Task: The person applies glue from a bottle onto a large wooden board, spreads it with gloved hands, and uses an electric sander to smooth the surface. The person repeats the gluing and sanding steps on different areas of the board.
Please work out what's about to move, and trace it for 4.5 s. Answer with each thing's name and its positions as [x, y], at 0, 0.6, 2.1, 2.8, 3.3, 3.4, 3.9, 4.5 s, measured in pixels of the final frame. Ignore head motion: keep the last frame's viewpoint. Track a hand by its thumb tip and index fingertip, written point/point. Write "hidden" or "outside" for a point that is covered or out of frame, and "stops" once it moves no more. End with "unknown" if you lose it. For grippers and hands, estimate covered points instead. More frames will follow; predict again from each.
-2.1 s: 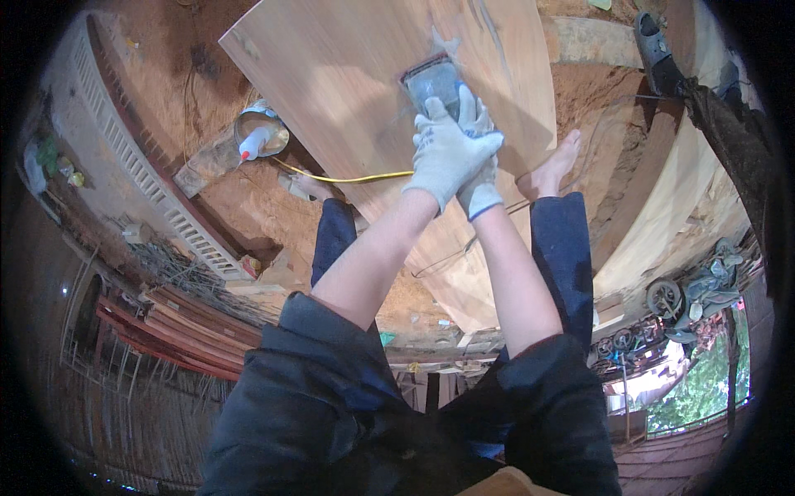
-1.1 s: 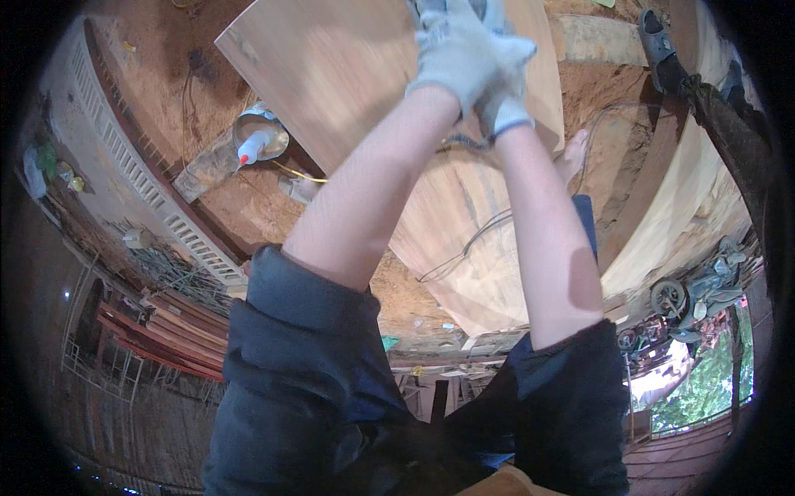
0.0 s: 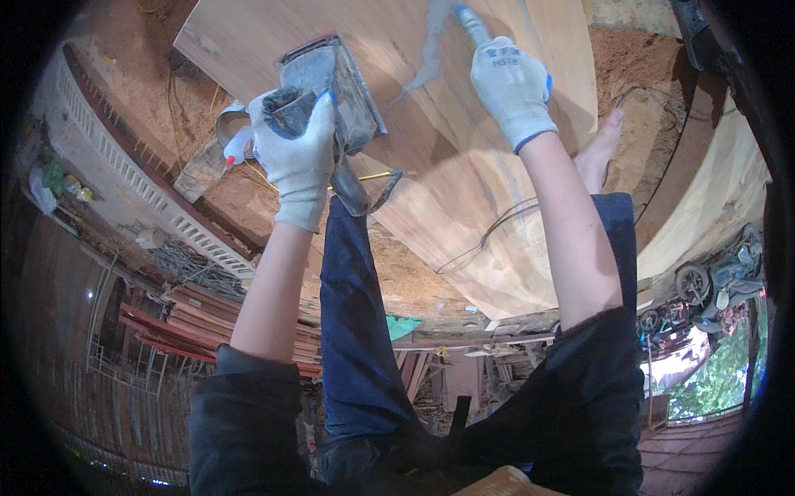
grey electric sander with yellow cord: [325, 109] [321, 94] hidden outside outside outside outside outside
left hand: [327, 95]/[291, 93] [336, 83]/[298, 81] outside unknown
right hand: [482, 54]/[475, 18] [455, 7]/[464, 14] outside outside outside outside [466, 21]/outside outside

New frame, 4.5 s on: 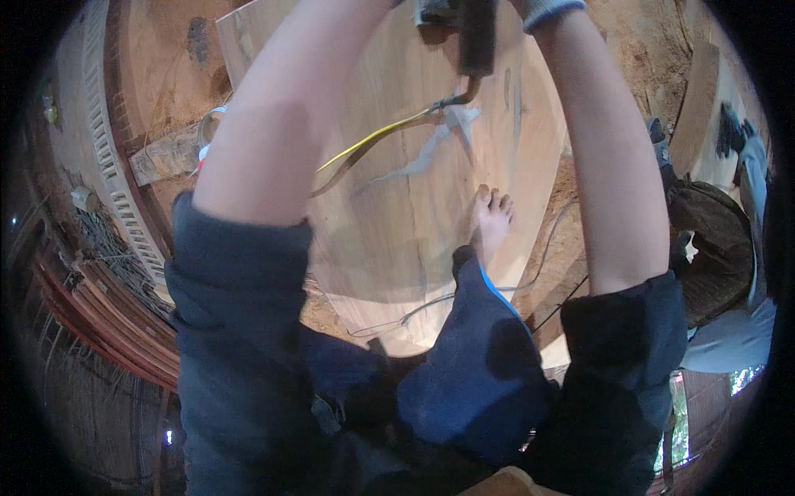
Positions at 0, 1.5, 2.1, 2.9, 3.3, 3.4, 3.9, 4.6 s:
grey electric sander with yellow cord: [457, 17] [313, 191] [362, 208] [307, 195] [419, 175] [448, 154] [469, 136] [477, 127]
left hand: outside [325, 242]/[280, 221] [361, 263]/[321, 237] [325, 243]/[274, 223] [418, 244]/[385, 182] [445, 227]/[415, 169] [452, 190]/[428, 125] [453, 185]/[434, 117]
right hand: outside [506, 165]/[519, 125] [494, 171]/[507, 130] [470, 174]/[467, 132] [424, 234]/[420, 196] [433, 193]/[437, 168] [475, 141]/[475, 132] [484, 124]/[482, 116]

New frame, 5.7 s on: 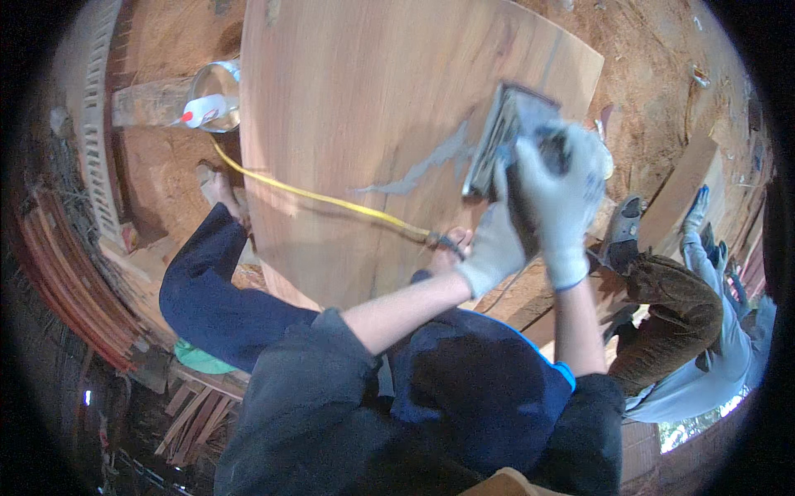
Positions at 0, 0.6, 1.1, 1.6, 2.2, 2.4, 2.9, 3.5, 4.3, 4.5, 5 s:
grey electric sander with yellow cord: [519, 149] [518, 77] [521, 73] [518, 161] [519, 46] [498, 123] [544, 38] [540, 106] [489, 143] [532, 98] [519, 100]
open metal tin can: [217, 97] [217, 97] [217, 97] [217, 97] [217, 97] [217, 97] [237, 82] [188, 108] [176, 114] stops
white glue bottle with red cap: [205, 110] [205, 110] [205, 110] [205, 110] [205, 110] [205, 110] [222, 99] [172, 125] [162, 126] stops
left hand: [550, 214]/[545, 175] [571, 134]/[564, 99] [575, 124]/[557, 92] [565, 213]/[541, 171] [597, 66]/[553, 32] [513, 174]/[496, 138] [244, 107]/[249, 115] [192, 129]/[199, 128] [382, 113]/[359, 66] [365, 41]/[342, 4] [611, 154]/[566, 62]
right hand: [525, 135]/[548, 131] [521, 39]/[543, 31] [523, 32]/[543, 26] [525, 164]/[541, 157] outside [511, 97]/[530, 64] outside [572, 83]/[583, 63] [516, 149]/[526, 126] [560, 78]/[572, 61] [553, 78]/[571, 61]

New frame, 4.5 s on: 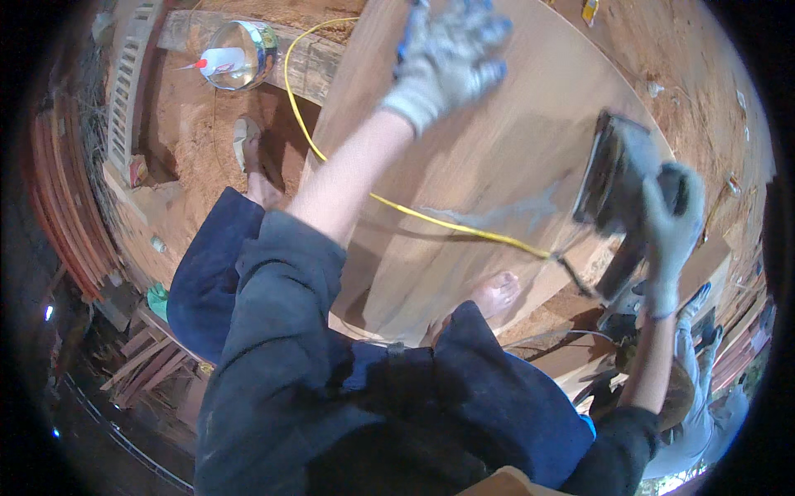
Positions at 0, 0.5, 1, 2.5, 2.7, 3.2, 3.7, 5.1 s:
grey electric sander with yellow cord: [624, 184] [617, 185] [618, 181] [595, 228] [579, 241] [597, 153] [496, 113] [592, 217]
left hand: [494, 63]/[488, 16] [674, 260]/[674, 178] [684, 245]/[689, 197] [624, 288]/[639, 250] [597, 316]/[613, 275] [638, 119]/[643, 71] [504, 55]/[507, 12] [611, 270]/[627, 252]
right hand: [653, 177]/[665, 166] [649, 177]/[663, 165] [646, 197]/[660, 182] [593, 238]/[610, 225] [566, 270]/[587, 250] [667, 146]/[665, 130] [600, 177]/[598, 189] [531, 272]/[567, 239]

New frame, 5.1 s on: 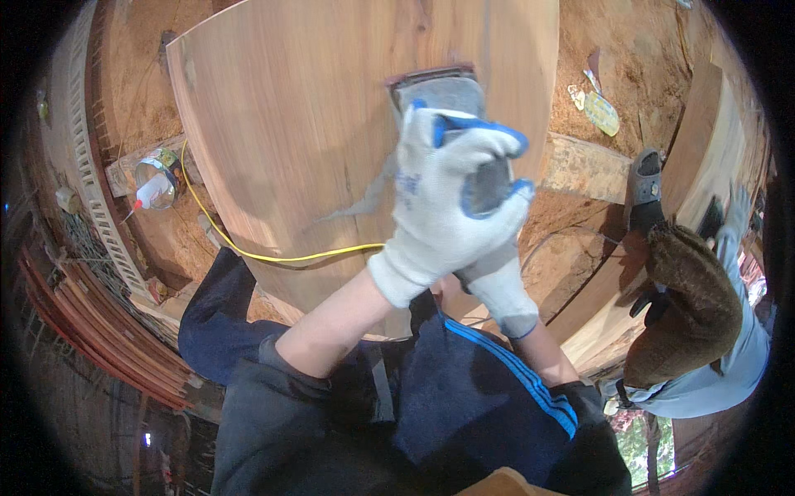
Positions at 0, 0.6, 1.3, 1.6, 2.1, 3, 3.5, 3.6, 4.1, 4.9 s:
grey electric sander with yellow cord: [453, 136] [466, 102] [466, 100] [457, 114] [429, 151] [356, 176] [452, 90] [471, 49] [360, 108] [407, 39]
left hand: [511, 187]/[501, 155] [560, 142]/[538, 108] [561, 126]/[532, 90] [558, 130]/[526, 95] [511, 188]/[487, 166] [383, 221]/[345, 163] [485, 130]/[475, 65] [475, 28]/outside [366, 111]/[371, 45] outside
right hand: [426, 235]/[463, 173] [481, 222]/[511, 155] [495, 202]/[505, 164] [492, 197]/[510, 153] [467, 222]/[480, 174] [342, 269]/[382, 203] [451, 168]/[438, 85] [486, 55]/outside [339, 170]/[332, 88] outside

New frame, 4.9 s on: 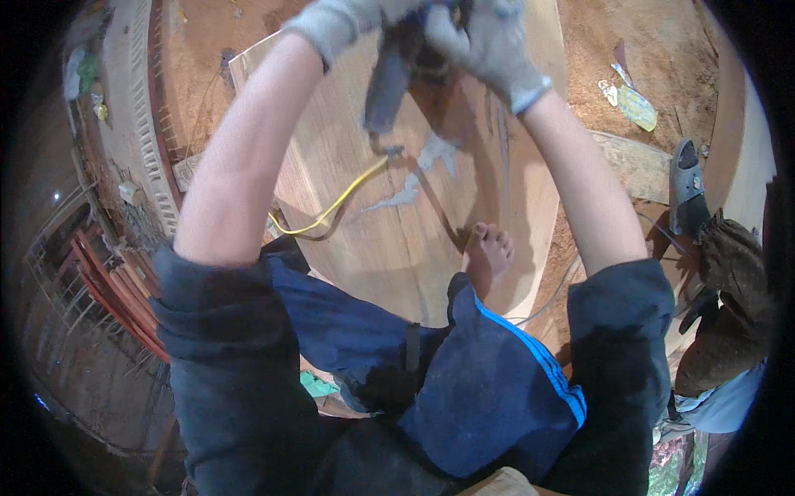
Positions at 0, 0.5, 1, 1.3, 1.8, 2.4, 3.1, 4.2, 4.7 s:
grey electric sander with yellow cord: [416, 43] [468, 158] [483, 74] [425, 70] [455, 203] [409, 93] [374, 243] [352, 297] [320, 298]
left hand: outside [469, 213]/[481, 134] [471, 111]/[493, 36] [462, 38]/outside [459, 263]/[470, 203] [414, 64]/[360, 9] [390, 300]/[369, 285] [340, 335]/[330, 318] [229, 197]/[247, 194]
right hand: [426, 4]/outside [435, 240]/[459, 191] [425, 123]/[459, 85] [425, 60]/[450, 11] [436, 274]/[440, 254] [398, 98]/[409, 39] [402, 300]/[371, 284] [374, 344]/[347, 328] [362, 325]/[339, 295]

